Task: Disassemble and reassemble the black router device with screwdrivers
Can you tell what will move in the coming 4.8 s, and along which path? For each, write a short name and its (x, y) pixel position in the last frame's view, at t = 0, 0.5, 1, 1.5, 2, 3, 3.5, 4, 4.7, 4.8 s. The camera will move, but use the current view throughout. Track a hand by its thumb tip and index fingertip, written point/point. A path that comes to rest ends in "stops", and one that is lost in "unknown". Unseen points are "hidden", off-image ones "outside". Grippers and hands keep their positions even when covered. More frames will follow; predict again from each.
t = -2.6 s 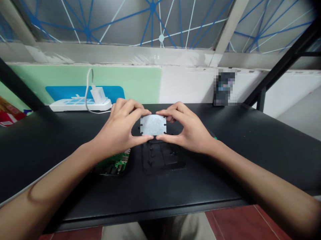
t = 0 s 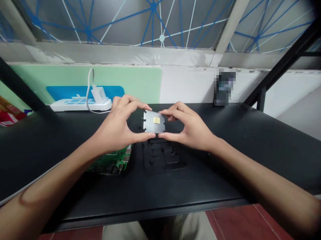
silver metal plate with yellow pad: (154, 123) (154, 123) (154, 122) (156, 123) (156, 124) (162, 137) (163, 146) (162, 147) stops
black and yellow screwdriver: (210, 150) (210, 150) (210, 150) (210, 150) (210, 150) (210, 150) (210, 150) (210, 150) (197, 133) (198, 133)
left hand: (152, 133)/(151, 112) (149, 132)/(148, 115) (149, 131)/(147, 113) (151, 131)/(149, 114) (151, 133)/(148, 116) (164, 149)/(158, 132) (165, 157)/(160, 143) stops
right hand: (160, 137)/(159, 115) (162, 135)/(159, 114) (161, 134)/(159, 112) (161, 135)/(159, 113) (160, 136)/(158, 115) (168, 119)/(165, 111) (165, 122)/(162, 116) (164, 122)/(161, 116) (184, 120)/(193, 121) (184, 122)/(193, 123)

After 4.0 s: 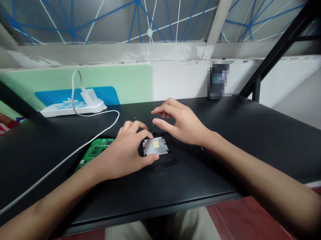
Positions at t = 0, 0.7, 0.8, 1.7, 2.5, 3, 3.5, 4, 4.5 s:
silver metal plate with yellow pad: (155, 146) (155, 146) (156, 148) (157, 154) stops
black and yellow screwdriver: (202, 147) (192, 129) (192, 129) (182, 105) (164, 111) (170, 107) (183, 112) (180, 113) (179, 113)
left hand: (156, 157)/(153, 142) (156, 157)/(154, 143) (155, 157)/(153, 144) (143, 125)/(143, 122) (133, 119)/(135, 115) (139, 127)/(143, 124) (156, 148)/(159, 140) (157, 157)/(161, 148) (162, 165)/(164, 150)
right hand: (154, 121)/(152, 115) (178, 117)/(187, 117) (178, 118)/(187, 119) (179, 91)/(181, 81) (163, 103)/(174, 90) (172, 94)/(179, 84) (184, 97)/(183, 94) (181, 99)/(183, 95) (181, 99)/(182, 94)

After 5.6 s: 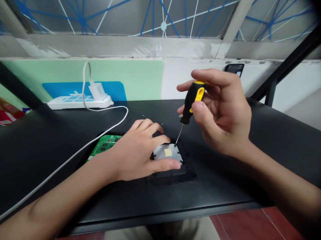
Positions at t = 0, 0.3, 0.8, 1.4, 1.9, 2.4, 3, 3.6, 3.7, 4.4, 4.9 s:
black and yellow screwdriver: (187, 115) (178, 116) (190, 115) (192, 115) (193, 116) (192, 115) (193, 115) (192, 118) (190, 119) (189, 117) (191, 120)
left hand: (181, 166)/(171, 146) (176, 183)/(166, 143) (168, 200)/(167, 144) stops
right hand: (191, 108)/(193, 76) (178, 111)/(173, 80) (201, 105)/(204, 77) (210, 103)/(201, 71) (210, 98)/(196, 78) (182, 112)/(195, 81) (184, 111)/(198, 84) (187, 112)/(195, 85) (203, 104)/(197, 82) (207, 102)/(200, 72) (195, 110)/(196, 86)

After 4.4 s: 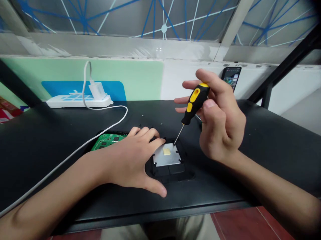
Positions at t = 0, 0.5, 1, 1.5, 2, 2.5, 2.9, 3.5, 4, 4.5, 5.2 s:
black and yellow screwdriver: (188, 116) (190, 119) (192, 121) (192, 120) (190, 117) (188, 118) (185, 119) (200, 104) (176, 110) (180, 108) (189, 121)
left hand: (166, 195)/(166, 146) (166, 196)/(166, 146) (166, 195)/(166, 146) (165, 195)/(166, 147) (165, 196)/(165, 147) (166, 195)/(167, 146) (166, 196)/(165, 147) (171, 192)/(166, 142) (139, 103)/(141, 115) (144, 108)/(144, 120) (163, 156)/(169, 158)
right hand: (206, 102)/(198, 73) (193, 109)/(195, 86) (191, 110)/(195, 89) (184, 113)/(195, 89) (188, 108)/(193, 80) (202, 103)/(195, 77) (194, 108)/(192, 83) (208, 92)/(228, 61) (178, 107)/(191, 95) (184, 102)/(195, 91) (185, 106)/(182, 100)

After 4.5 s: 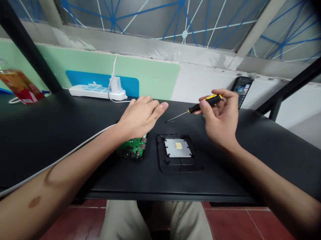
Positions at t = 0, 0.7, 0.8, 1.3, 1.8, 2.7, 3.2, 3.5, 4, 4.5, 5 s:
black and yellow screwdriver: (196, 108) (201, 121) (200, 121) (198, 122) (198, 121) (199, 120) (200, 120) (200, 120) (201, 120) (208, 123) (212, 121)
left hand: (165, 103)/(159, 115) (177, 148)/(181, 151) (177, 151)/(183, 153) (177, 154)/(185, 155) (177, 156)/(187, 157) (179, 156)/(186, 159) (179, 157)/(187, 159) (179, 157)/(188, 159) (184, 166)/(190, 159) (180, 159)/(190, 157) (181, 158)/(190, 158)
right hand: (201, 102)/(213, 94) (199, 107)/(197, 102) (198, 108)/(195, 102) (196, 109)/(192, 104) (195, 107)/(194, 103) (198, 109)/(196, 100) (198, 107)/(197, 99) (198, 107)/(197, 99) (200, 109)/(199, 98) (207, 111)/(214, 91) (213, 108)/(219, 93)

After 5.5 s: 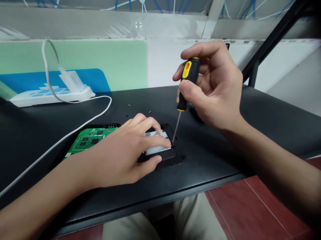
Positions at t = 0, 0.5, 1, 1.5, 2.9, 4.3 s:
black and yellow screwdriver: (183, 102) (183, 102) (183, 102) (181, 102) (187, 91) (190, 87)
left hand: (157, 156)/(171, 150) (159, 155)/(170, 151) (161, 157)/(169, 151) (161, 156)/(169, 150) (159, 146)/(159, 142) (156, 137)/(157, 132)
right hand: (178, 82)/(183, 59) (177, 81)/(184, 62) (176, 83)/(183, 63) (174, 88)/(181, 63) (192, 78)/(205, 45) (197, 67)/(210, 23)

